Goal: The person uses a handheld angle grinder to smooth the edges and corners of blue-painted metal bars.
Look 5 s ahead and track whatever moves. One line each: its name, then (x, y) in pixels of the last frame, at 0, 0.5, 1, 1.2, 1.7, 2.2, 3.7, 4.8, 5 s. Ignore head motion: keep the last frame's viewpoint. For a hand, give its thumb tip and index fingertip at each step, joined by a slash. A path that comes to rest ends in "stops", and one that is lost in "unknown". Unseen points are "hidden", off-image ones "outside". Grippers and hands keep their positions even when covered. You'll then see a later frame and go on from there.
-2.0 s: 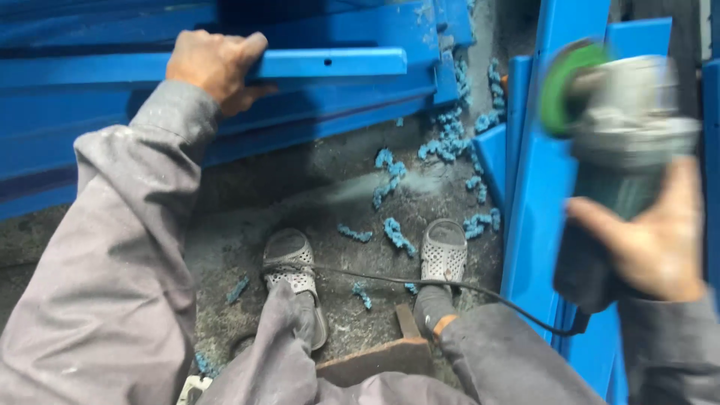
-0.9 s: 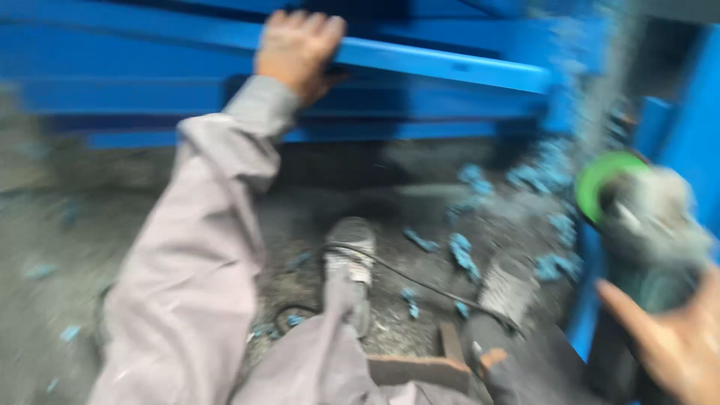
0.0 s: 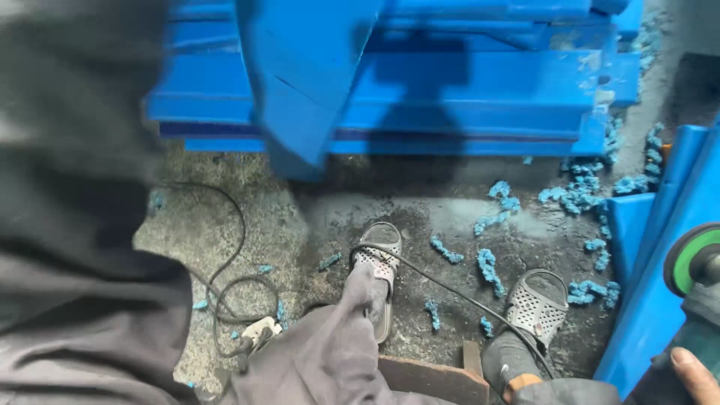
angle grinder with green disc: (695, 321) outside outside outside outside outside (598, 242) (676, 293) (681, 287)
long blue metal bar: (306, 68) (357, 146) (340, 196) (352, 187) (375, 180) (373, 183) (366, 199) (362, 203) (366, 198)
left hand: (192, 54)/(151, 1) (191, 126)/(162, 115) (238, 200)/(234, 201) (291, 204)/(274, 216) (376, 206)/(372, 148) (370, 212)/(365, 149) (366, 206)/(366, 199) (341, 210)/(344, 194) (343, 213)/(341, 200)
right hand: (673, 349)/(700, 319) (696, 365)/outside (689, 357)/outside (688, 359)/outside (694, 361)/outside (691, 360)/outside (565, 269)/(617, 251) (642, 303)/(713, 295) (646, 301)/(714, 292)

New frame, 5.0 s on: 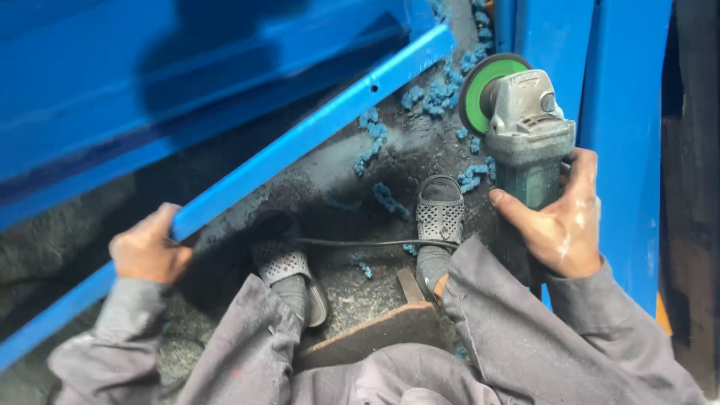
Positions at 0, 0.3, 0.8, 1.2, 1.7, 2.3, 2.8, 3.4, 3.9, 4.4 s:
angle grinder with green disc: (524, 160) (621, 165) (641, 152) (601, 116) (589, 130) (642, 120) (682, 127) (675, 209) (564, 158) (399, 151)
long blue metal bar: (214, 200) (279, 197) (325, 189) (325, 179) (332, 180) (331, 183) (325, 191) (295, 182) (314, 154) (311, 149)
left hand: (195, 229)/(182, 218) (255, 229)/(248, 211) (309, 210)/(300, 192) (308, 206)/(296, 191) (309, 208)/(296, 194) (307, 208)/(294, 194) (305, 215)/(294, 199) (278, 217)/(260, 200) (224, 253)/(213, 233) (168, 301)/(163, 290)
right hand: (497, 190)/(556, 151) (569, 197)/(645, 171) (596, 185)/(681, 152) (571, 170)/(645, 115) (572, 175)/(645, 116) (605, 153)/(686, 97) (632, 139)/outside (632, 242)/(707, 188) (526, 203)/(612, 131) (392, 185)/(421, 123)

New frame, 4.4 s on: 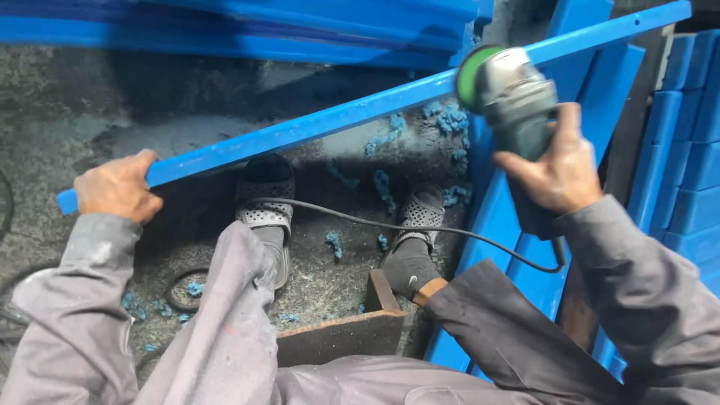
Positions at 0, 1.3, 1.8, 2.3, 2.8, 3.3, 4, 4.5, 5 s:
angle grinder with green disc: (520, 129) (327, 167) (359, 159) (319, 175) (475, 140) (445, 144) (299, 184) (177, 202) (182, 198)
long blue metal bar: (377, 107) (369, 113) (337, 127) (350, 125) (351, 114) (354, 99) (375, 140) (357, 155) (351, 162)
left hand: (145, 188)/(146, 172) (161, 192)/(154, 176) (173, 187)/(165, 176) (172, 195)/(165, 184) (169, 194)/(164, 184) (178, 152)/(173, 130) (196, 178)/(174, 159) (199, 173)/(183, 152) (193, 176)/(166, 154)
right hand: (498, 155)/(550, 115) (344, 217)/(359, 156) (366, 205)/(387, 151) (343, 221)/(354, 164) (462, 178)/(501, 132) (435, 180)/(467, 129) (312, 222)/(321, 169) (214, 242)/(202, 186) (214, 240)/(209, 182)

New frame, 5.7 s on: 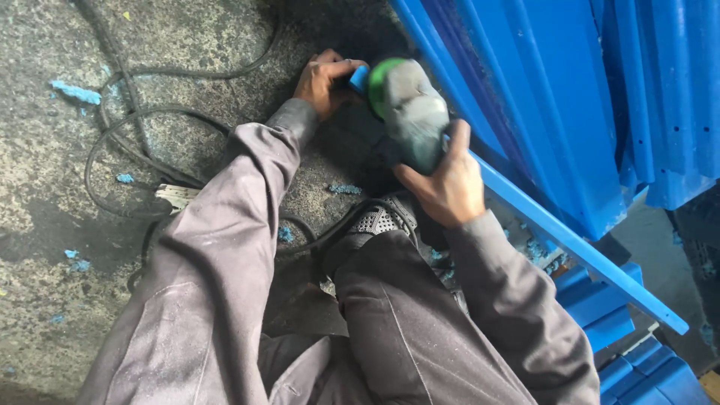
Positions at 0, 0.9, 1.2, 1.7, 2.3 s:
angle grinder with green disc: (414, 121) (476, 164) (632, 311) outside outside
long blue metal bar: (518, 200) (527, 188) (531, 196) (591, 264) (555, 272)
left hand: (354, 96)/(363, 67) (326, 69)/(334, 45) (347, 87)/(353, 59) (487, 210)/(508, 192) (502, 242)/(537, 225)
right hand: (401, 170)/(449, 132) (464, 207)/(511, 178) (608, 315)/(648, 326) outside outside

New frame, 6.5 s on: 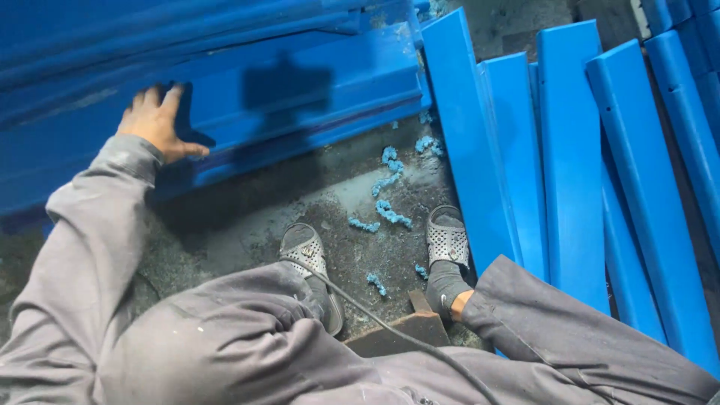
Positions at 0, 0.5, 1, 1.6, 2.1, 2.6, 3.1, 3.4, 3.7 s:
angle grinder with green disc: hidden hidden hidden (529, 160) (566, 139) (573, 130) (524, 134) (424, 164) (413, 165)
long blue metal bar: (214, 118) (230, 108) (273, 195) (307, 201) (316, 199) (318, 201) (298, 209) (292, 206) (280, 210)
left hand: (206, 154)/(177, 81) (225, 165)/(217, 85) (275, 216)/(287, 165) (319, 208)/(309, 192) (314, 208)/(315, 190) (311, 214)/(316, 193) (306, 214)/(303, 200) (294, 216)/(291, 200) (298, 214)/(284, 204)

